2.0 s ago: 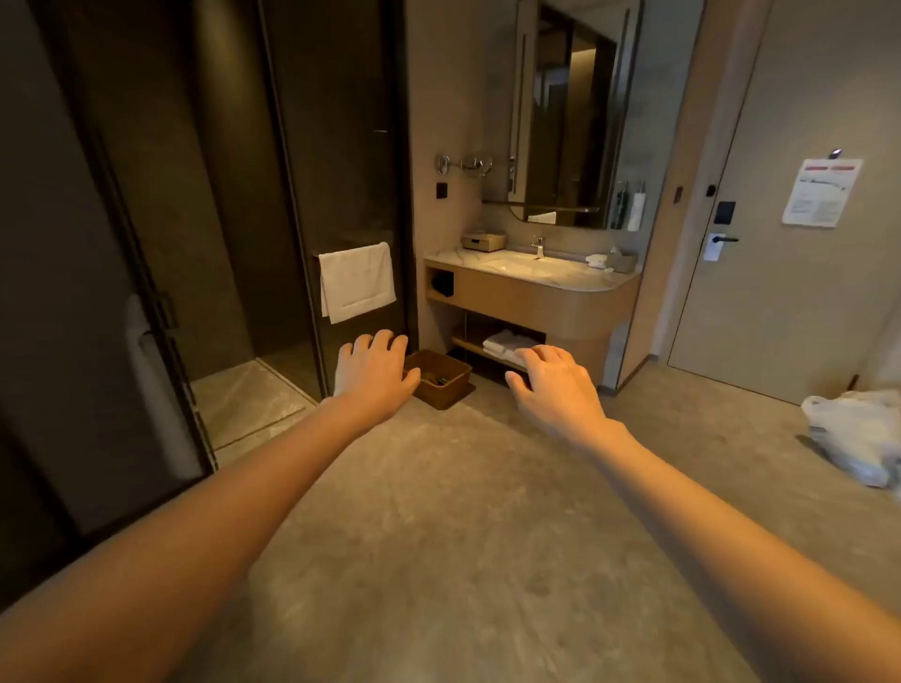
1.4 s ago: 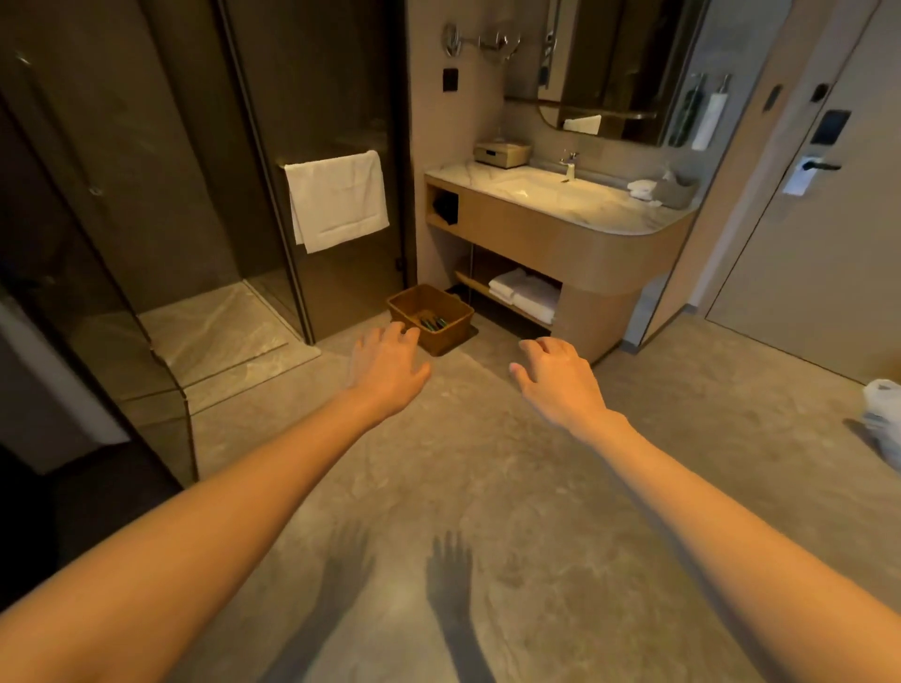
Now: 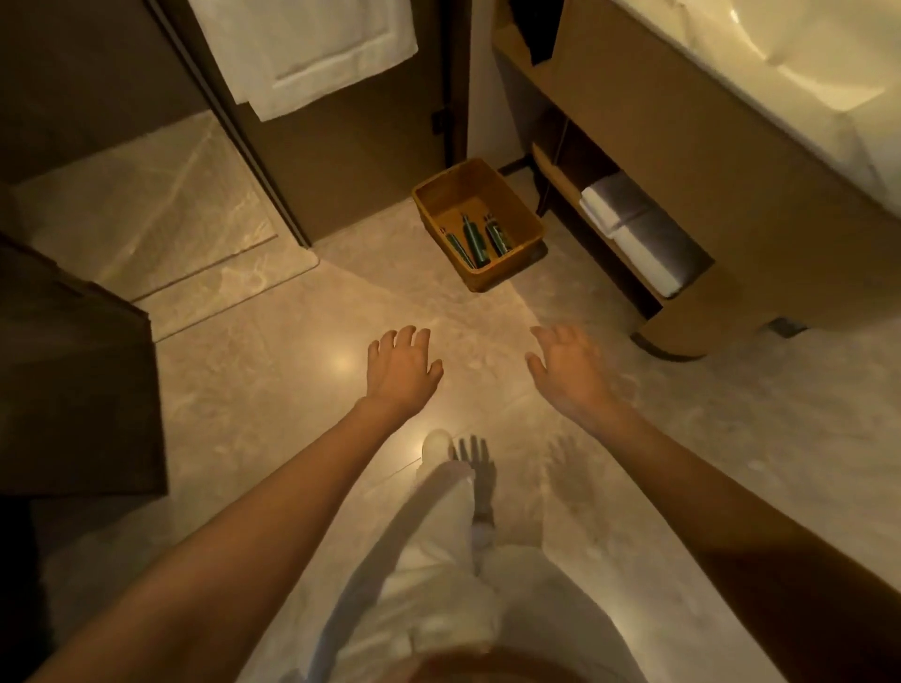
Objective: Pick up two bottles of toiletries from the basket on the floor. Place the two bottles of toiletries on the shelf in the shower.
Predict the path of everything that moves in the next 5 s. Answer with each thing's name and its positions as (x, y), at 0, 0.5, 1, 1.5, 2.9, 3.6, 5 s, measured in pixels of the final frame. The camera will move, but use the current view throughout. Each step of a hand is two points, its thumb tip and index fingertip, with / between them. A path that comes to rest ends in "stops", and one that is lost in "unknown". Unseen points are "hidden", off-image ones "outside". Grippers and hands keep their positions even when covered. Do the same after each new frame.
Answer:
dark green pump bottle: (462, 252) (462, 252) (462, 252) (462, 252) (456, 222) (436, 149) outside
dark green pump bottle: (474, 242) (474, 242) (474, 242) (474, 242) (477, 238) (464, 116) outside
left hand: (438, 359)/(424, 332) (442, 209)/(429, 195) (484, 138)/(467, 136) (471, 192)/(462, 191) (465, 221)/(449, 214) (450, 146)/(421, 143) outside
right hand: (529, 351)/(534, 325) (509, 208)/(512, 204) (514, 138)/(510, 131) (489, 177)/(486, 173) (465, 236)/(477, 234) (459, 124)/(462, 109) outside

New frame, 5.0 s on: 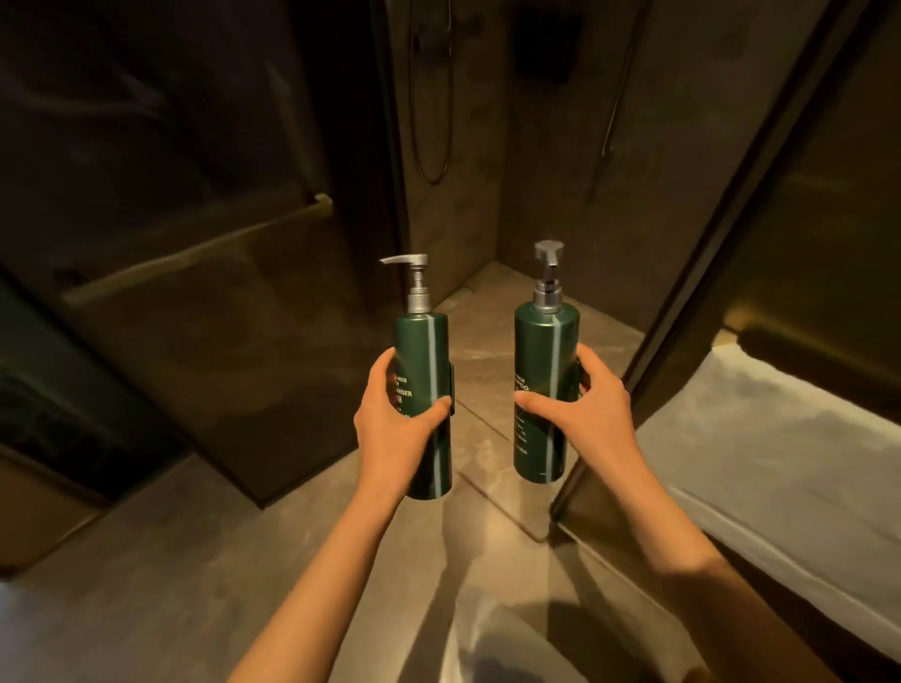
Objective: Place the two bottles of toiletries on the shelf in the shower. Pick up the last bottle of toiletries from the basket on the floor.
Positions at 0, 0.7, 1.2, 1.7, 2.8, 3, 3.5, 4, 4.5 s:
dark green pump bottle: (424, 387) (434, 108) (460, 45) outside outside outside outside outside hidden
dark green pump bottle: (543, 376) (495, 97) (508, 21) outside outside outside outside outside hidden
left hand: (451, 400)/(402, 344) (450, 119)/(422, 84) (472, 58)/(450, 24) outside outside outside outside (451, 114)/(434, 114) (532, 217)/(525, 226)
right hand: (514, 394)/(544, 345) (478, 119)/(498, 92) (494, 38)/(510, 16) outside outside outside outside (445, 83)/(423, 87) (507, 180)/(485, 186)

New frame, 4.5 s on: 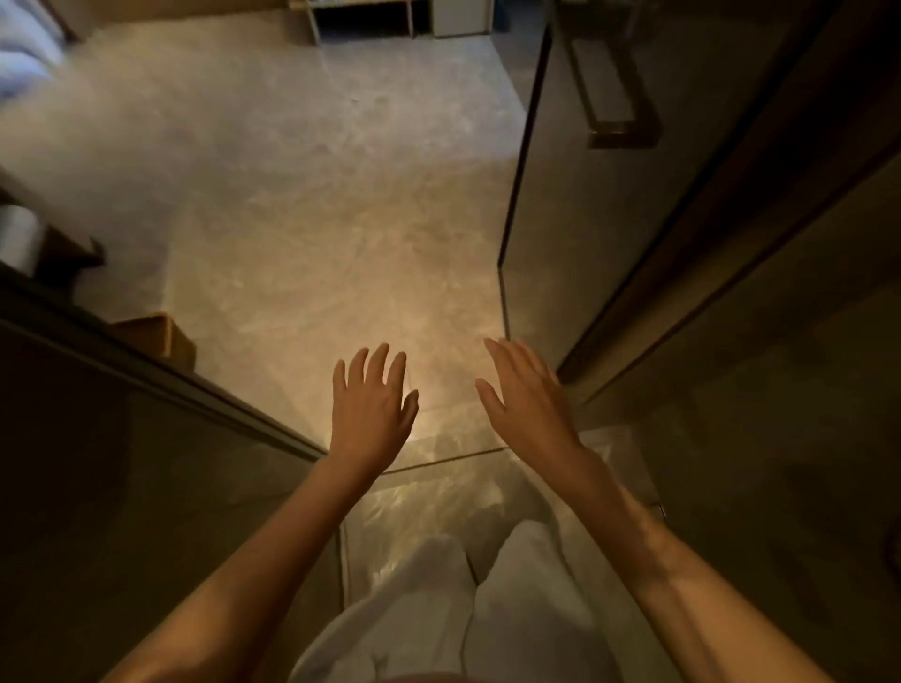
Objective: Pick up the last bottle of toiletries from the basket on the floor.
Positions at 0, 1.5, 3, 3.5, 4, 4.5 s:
left hand: (409, 397)/(393, 362) (206, 166)/(189, 165) (22, 230)/(35, 250) (12, 270)/(18, 291) (107, 337)/(117, 351) (149, 370)/(152, 386)
right hand: (479, 377)/(488, 339) (245, 129)/(245, 117) (4, 219)/(7, 239) outside (96, 344)/(89, 363) (144, 380)/(117, 399)

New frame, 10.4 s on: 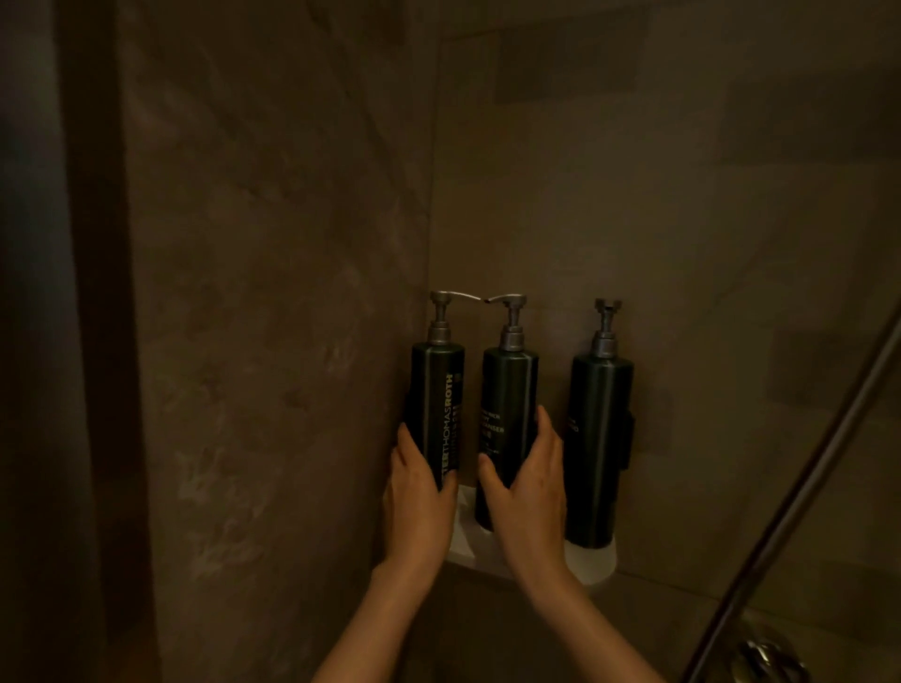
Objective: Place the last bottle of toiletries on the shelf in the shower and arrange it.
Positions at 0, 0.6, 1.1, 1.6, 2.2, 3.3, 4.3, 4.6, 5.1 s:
left hand: (460, 468)/(408, 413) (463, 474)/(419, 431) (471, 467)/(426, 418) (471, 463)/(435, 414) (466, 458)/(437, 409) (541, 457)/(487, 401) (550, 461)/(499, 403) (548, 459)/(499, 404) (542, 459)/(499, 407)
right hand: (478, 454)/(539, 401) (478, 450)/(545, 396) (487, 463)/(548, 412) (488, 475)/(549, 424) (487, 467)/(536, 425) (560, 460)/(625, 418) (571, 465)/(632, 427) (573, 472)/(631, 429) (573, 476)/(627, 433)

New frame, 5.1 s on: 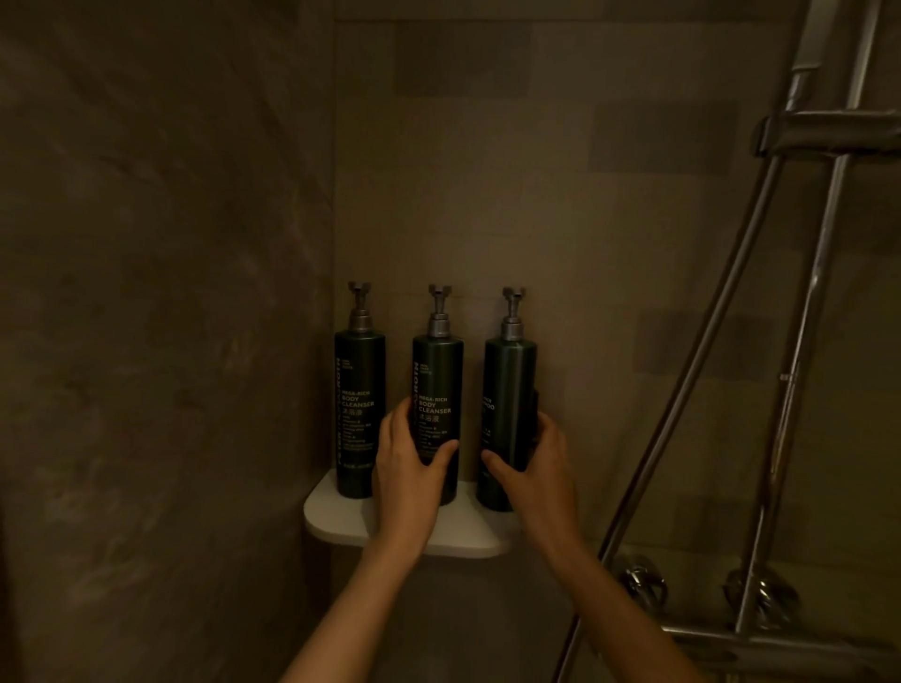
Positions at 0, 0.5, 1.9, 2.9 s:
left hand: (454, 439)/(412, 393) (377, 427)/(336, 383) (380, 431)/(337, 385) (369, 430)/(333, 393)
right hand: (483, 451)/(528, 408) (407, 438)/(455, 376) (409, 435)/(460, 387) (408, 439)/(461, 389)

